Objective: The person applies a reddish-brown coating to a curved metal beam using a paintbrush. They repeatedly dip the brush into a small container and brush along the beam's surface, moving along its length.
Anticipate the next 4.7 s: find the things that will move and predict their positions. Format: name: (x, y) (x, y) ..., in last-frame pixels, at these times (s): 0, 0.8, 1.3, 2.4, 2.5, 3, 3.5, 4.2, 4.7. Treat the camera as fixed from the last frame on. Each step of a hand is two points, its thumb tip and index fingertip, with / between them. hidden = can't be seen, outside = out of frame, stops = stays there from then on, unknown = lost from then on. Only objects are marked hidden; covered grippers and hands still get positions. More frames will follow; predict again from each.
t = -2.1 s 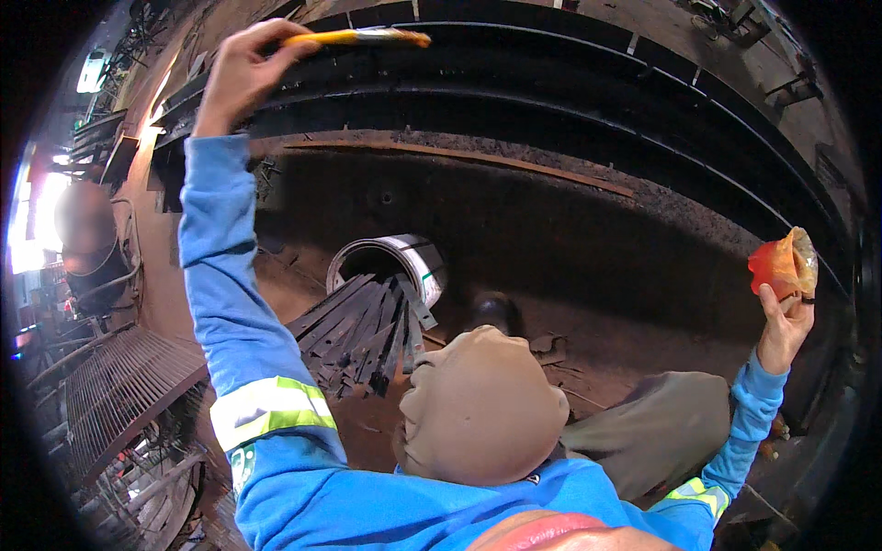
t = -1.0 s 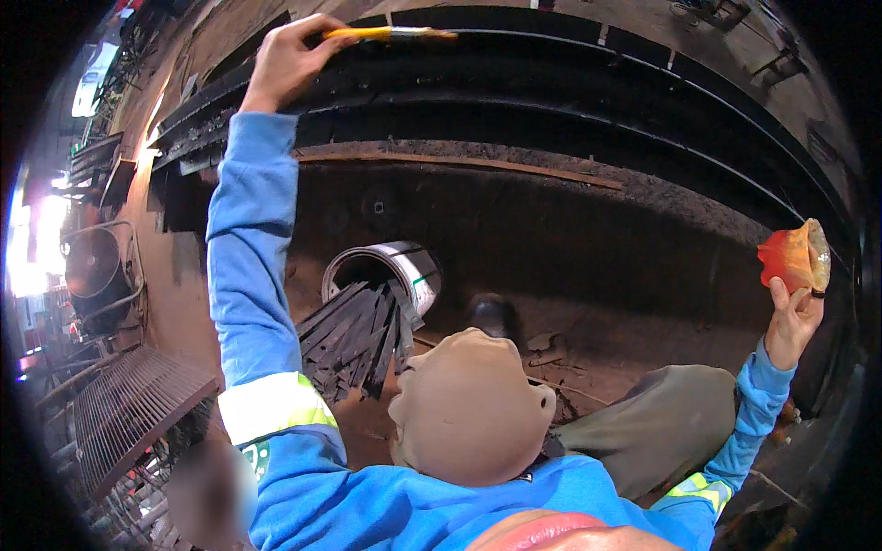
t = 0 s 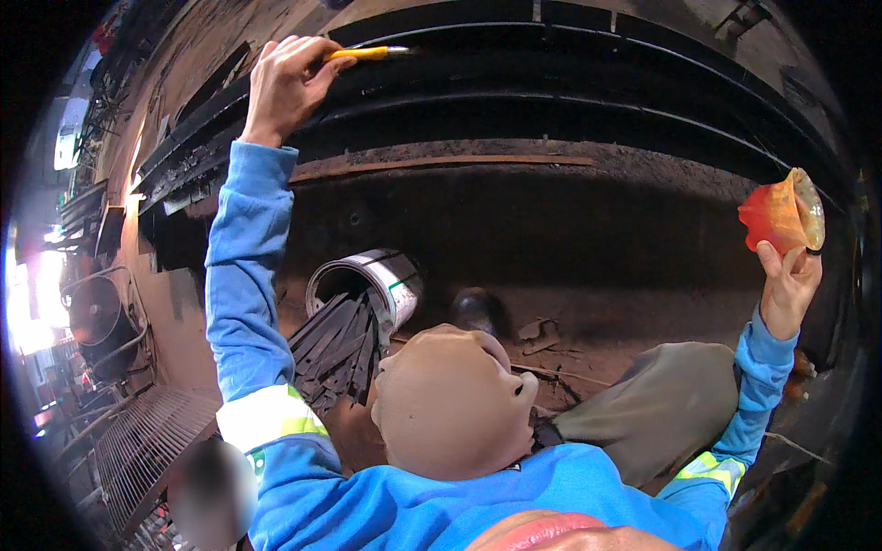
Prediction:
yellow-handled paintbrush: (376, 54) (398, 48) (383, 46) (521, 40) (511, 39) (353, 45) (205, 135) (268, 99) (262, 99)
left hand: (350, 61)/(340, 49) (363, 56)/(354, 45) (353, 57)/(344, 49) (506, 48)/(484, 39) (496, 45)/(473, 38) (322, 62)/(305, 61) (189, 156)/(184, 150) (249, 112)/(241, 109) (251, 125)/(239, 129)
right hand: (761, 243)/(784, 201) (765, 244)/(788, 206) (774, 257)/(793, 224) (750, 249)/(777, 194) (749, 248)/(777, 194) (748, 244)/(775, 189) (753, 240)/(779, 191) stops

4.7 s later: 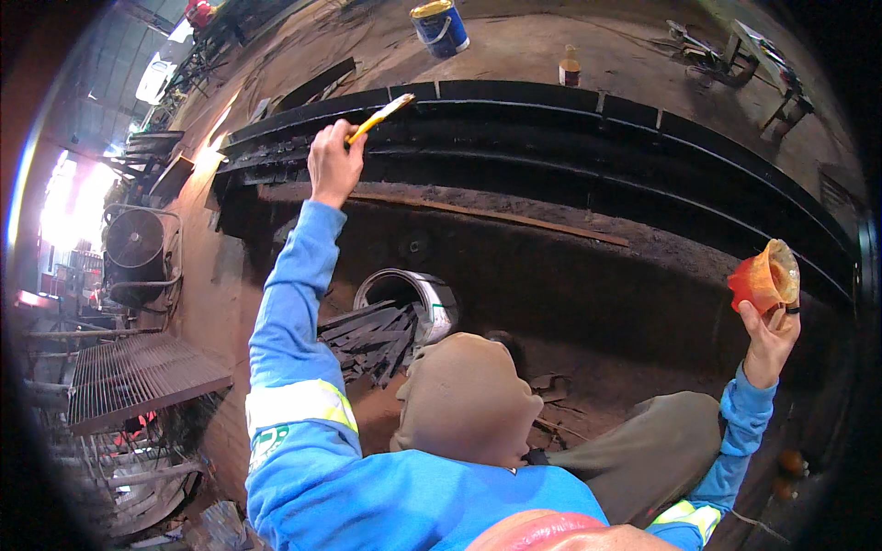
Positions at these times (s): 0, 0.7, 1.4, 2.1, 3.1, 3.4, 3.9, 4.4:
yellow-handled paintbrush: (378, 117) (376, 121) (409, 118) (448, 125) (429, 106) (532, 138) (507, 115) (494, 114)
small orange plastic cup of coating: (765, 280) (738, 189) (673, 197) (636, 247) (621, 247) (619, 249) (609, 249) (609, 254)
left hand: (363, 135)/(353, 134) (361, 141)/(351, 139) (393, 138)/(382, 141) (418, 136)/(415, 147) (415, 128)/(404, 127) (520, 166)/(507, 156) (502, 136)/(487, 126) (475, 131)/(475, 140)
right hand: (744, 305)/(773, 264) (722, 225)/(741, 163) (655, 233)/(675, 186) (623, 291)/(644, 231) (610, 291)/(628, 232) (609, 294)/(628, 232) (601, 295)/(617, 235) (599, 300)/(617, 237)

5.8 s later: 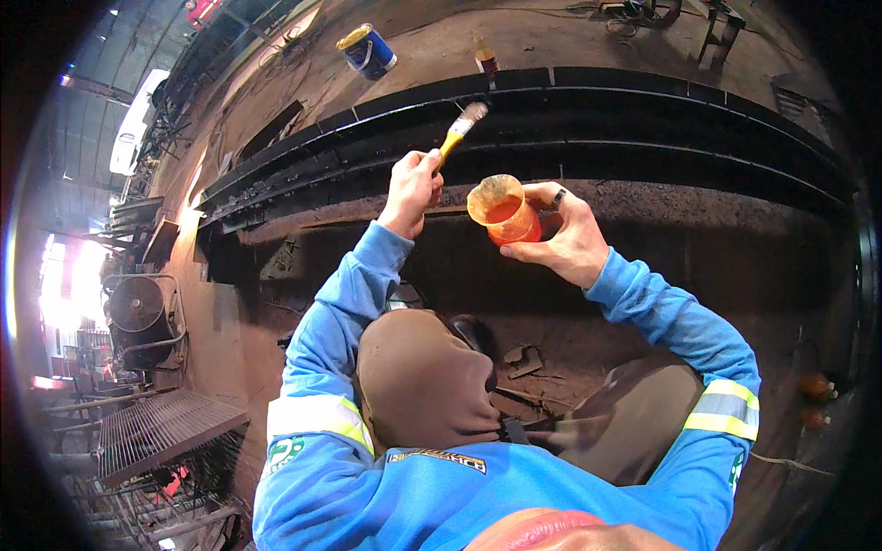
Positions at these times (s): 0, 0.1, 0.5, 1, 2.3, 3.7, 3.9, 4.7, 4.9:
yellow-handled paintbrush: (456, 132) (451, 115) (441, 117) (471, 133) (453, 104) (428, 171) (425, 186) (340, 103) (431, 187)
small orange plastic cup of coating: (503, 212) (505, 209) (508, 209) (509, 204) (515, 196) (522, 188) stops
left hand: (436, 149)/(439, 163) (431, 134)/(435, 147) (424, 136)/(425, 147) (460, 161)/(445, 157) (441, 124)/(425, 121) (378, 184)/(371, 165) (373, 195)/(369, 176) (286, 143)/(282, 130) (384, 201)/(376, 190)
right hand: (506, 252)/(514, 196) (508, 251)/(515, 194) (509, 250)/(516, 195) (511, 249)/(520, 191) (513, 239)/(526, 181) (520, 227)/(535, 177) (518, 228)/(535, 177) (519, 231)/(536, 181) (515, 224)/(533, 176)

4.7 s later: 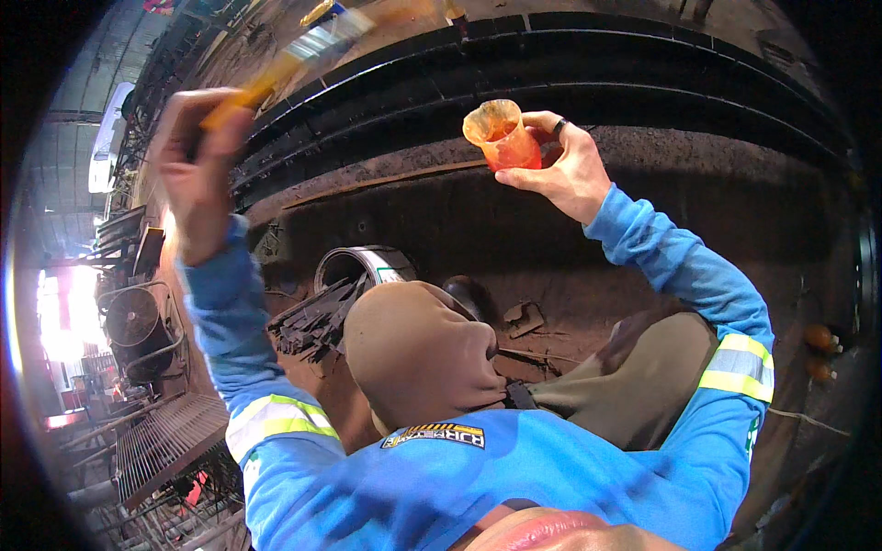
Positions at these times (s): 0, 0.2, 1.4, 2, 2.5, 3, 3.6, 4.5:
yellow-handled paintbrush: (287, 65) (397, 140) (321, 98) (298, 101) (331, 89) (352, 84) (392, 72) (418, 61)
left hand: (232, 116)/(228, 105) (346, 162)/(337, 152) (296, 116)/(292, 115) (283, 125)/(280, 126) (323, 116)/(315, 107) (343, 122)/(345, 104) (377, 110)/(391, 83) (404, 90)/(398, 77)

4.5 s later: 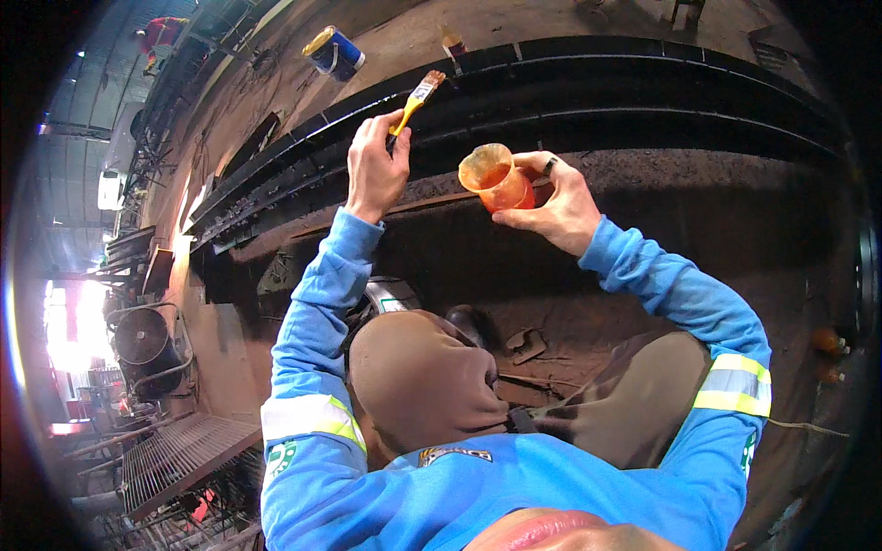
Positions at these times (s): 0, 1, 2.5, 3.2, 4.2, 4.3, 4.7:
yellow-handled paintbrush: (416, 102) (434, 120) (429, 102) (345, 137) (294, 152) (293, 138) (287, 141)
small orange plastic cup of coating: (496, 179) (490, 184) (492, 196) (492, 199) (503, 202) stops
left hand: (404, 131)/(398, 118) (394, 144)/(408, 140) (404, 120)/(403, 110) (312, 152)/(314, 142) (273, 160)/(272, 153) (269, 145)/(267, 140) (265, 146)/(263, 140)
right hand: (496, 222)/(504, 167) (493, 226)/(501, 172) (496, 233)/(502, 180) (499, 235)/(501, 183) (507, 235)/(509, 189) stops

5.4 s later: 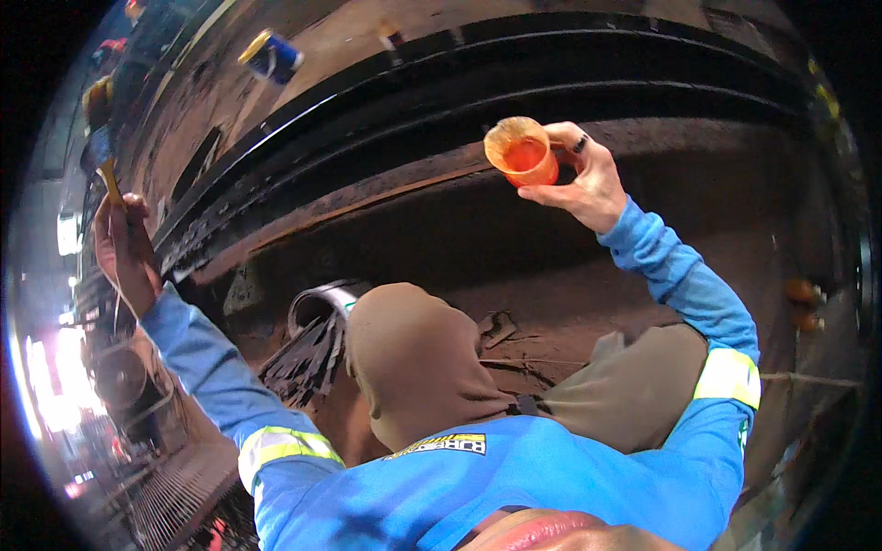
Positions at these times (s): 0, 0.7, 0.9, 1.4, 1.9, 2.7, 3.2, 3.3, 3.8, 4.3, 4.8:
yellow-handled paintbrush: (105, 160) (717, 138) (709, 130) (637, 83) (634, 35) (597, 30) outside outside (607, 50) (597, 49) (606, 38)
small orange plastic cup of coating: (521, 153) (691, 162) (690, 154) (669, 115) (686, 95) (697, 99) (699, 158) (699, 175) (710, 206) (720, 206) (728, 200)
left hand: (116, 210)/(116, 190) (685, 122)/(702, 116) (689, 121)/(691, 109) (612, 89)/(595, 82) (590, 24)/(587, 35) (565, 44)/(554, 57) outside (556, 23)/(543, 12) (593, 56)/(578, 50) (587, 53)/(571, 47) (598, 39)/(580, 32)
right hand: (521, 195)/(527, 138) (687, 194)/(701, 151) (688, 184)/(701, 139) (667, 146)/(684, 106) (672, 117)/(701, 94) (690, 129)/(697, 92) (697, 190)/(701, 146) (696, 207)/(701, 164) (705, 243)/(715, 194) (713, 241)/(727, 192) (716, 236)/(731, 188)

